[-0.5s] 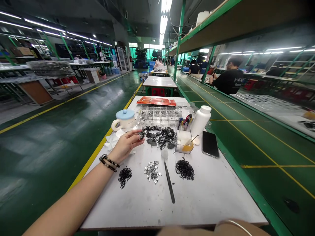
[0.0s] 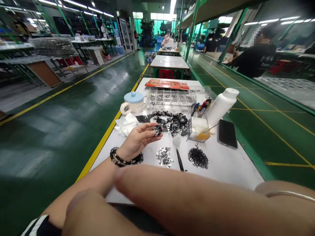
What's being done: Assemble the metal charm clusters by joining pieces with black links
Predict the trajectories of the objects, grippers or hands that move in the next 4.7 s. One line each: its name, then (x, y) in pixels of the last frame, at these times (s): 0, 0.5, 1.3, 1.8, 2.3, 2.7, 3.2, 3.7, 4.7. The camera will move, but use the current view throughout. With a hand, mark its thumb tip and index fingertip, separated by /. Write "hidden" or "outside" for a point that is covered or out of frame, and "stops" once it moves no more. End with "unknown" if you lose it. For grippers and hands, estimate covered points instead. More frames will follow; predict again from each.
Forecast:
black and silver charm cluster: (158, 130) (160, 136) (165, 147) (164, 147) (166, 149) (174, 157) stops
small white glue bottle: (177, 140) (177, 140) (180, 140) (180, 141) (196, 135) (218, 147) (218, 153) (219, 154) (226, 157)
left hand: (155, 132)/(157, 124) (159, 139)/(159, 131) (165, 154)/(164, 142) (165, 155)/(163, 143) (168, 156)/(163, 145) (175, 169)/(170, 153) stops

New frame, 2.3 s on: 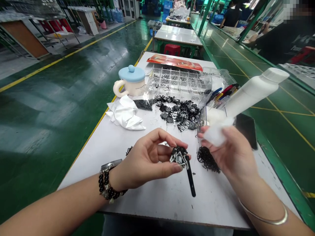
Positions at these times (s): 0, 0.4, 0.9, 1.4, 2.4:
black and silver charm cluster: (179, 157) (188, 167) stops
small white glue bottle: (217, 134) (265, 161) (260, 168) (260, 170) (264, 171)
left hand: (182, 171)/(175, 150) (189, 184)/(183, 161) stops
right hand: (222, 126)/(214, 127) (290, 156)/(269, 158) (257, 165)/(250, 161) (256, 162)/(253, 161) (261, 165)/(253, 163)

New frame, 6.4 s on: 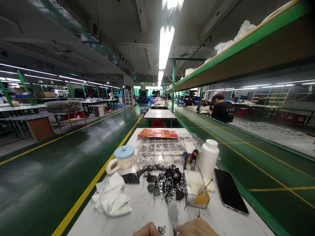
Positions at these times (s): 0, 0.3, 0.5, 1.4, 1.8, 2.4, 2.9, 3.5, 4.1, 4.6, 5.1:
black and silver charm cluster: hidden outside outside outside outside outside outside (159, 221) (167, 235) outside outside
small metal charm piece: hidden outside outside outside outside outside outside outside outside outside (172, 234)

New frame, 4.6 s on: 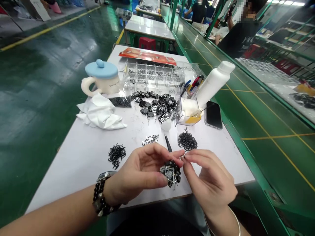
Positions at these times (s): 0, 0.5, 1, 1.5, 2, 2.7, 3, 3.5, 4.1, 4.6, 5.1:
black and silver charm cluster: (171, 173) (155, 152) (165, 158) (164, 157) (166, 156) (167, 155) (168, 156) (169, 157) stops
small metal charm piece: (184, 156) (167, 140) (173, 144) (171, 143) (172, 147) (174, 152) (172, 153) (173, 155) hidden hidden hidden
left hand: (170, 182)/(173, 161) (153, 159)/(156, 142) (162, 168)/(164, 149) (163, 168)/(164, 148) (166, 165)/(166, 149) (167, 167)/(169, 146) (169, 168)/(170, 147) (171, 169)/(171, 148) (169, 169)/(170, 150) stops
right hand: (188, 163)/(187, 159) (172, 147)/(169, 139) (175, 147)/(174, 146) (171, 144)/(177, 145) (176, 150)/(170, 146) (174, 155)/(174, 151) (173, 157)/(174, 151) (173, 160)/(173, 153) (174, 160)/(174, 153) (175, 164)/(175, 155) (173, 163)/(174, 161)

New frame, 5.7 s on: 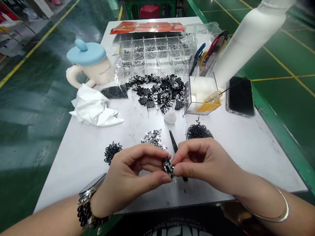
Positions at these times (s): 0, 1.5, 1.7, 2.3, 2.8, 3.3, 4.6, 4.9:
black and silver charm cluster: (168, 168) (165, 166) (164, 165) (166, 164) (175, 162) (173, 162) (160, 160) (160, 156)
black smartphone: (241, 96) (241, 96) (241, 96) (241, 96) (241, 96) (241, 96) (239, 95) (235, 92)
left hand: (170, 181)/(171, 158) (167, 177)/(165, 155) (167, 177)/(164, 155) (168, 177)/(165, 159) (174, 180)/(171, 157) (169, 174)/(172, 157) (158, 165)/(159, 160) (158, 162)/(158, 155)
right hand: (172, 179)/(174, 167) (174, 170)/(169, 168) (181, 174)/(165, 167) (177, 176)/(168, 168) (178, 176)/(176, 171) (172, 171)/(174, 170) (239, 92)/(259, 87) (234, 92)/(250, 89)

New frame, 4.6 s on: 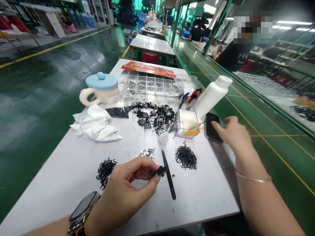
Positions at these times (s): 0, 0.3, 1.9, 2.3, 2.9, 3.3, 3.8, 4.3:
black smartphone: (213, 127) (211, 124) (240, 110) (237, 110) (211, 128) (210, 130) stops
black tweezers: (169, 175) (169, 175) (169, 175) (169, 175) (169, 175) (169, 175) (169, 175) (201, 178)
right hand: (213, 124)/(224, 123) (210, 124)/(220, 123) (231, 117)/(250, 113) (229, 117)/(248, 113) (216, 121)/(228, 120) (195, 149)/(194, 146) (170, 176)/(172, 177) (182, 179)/(188, 186)

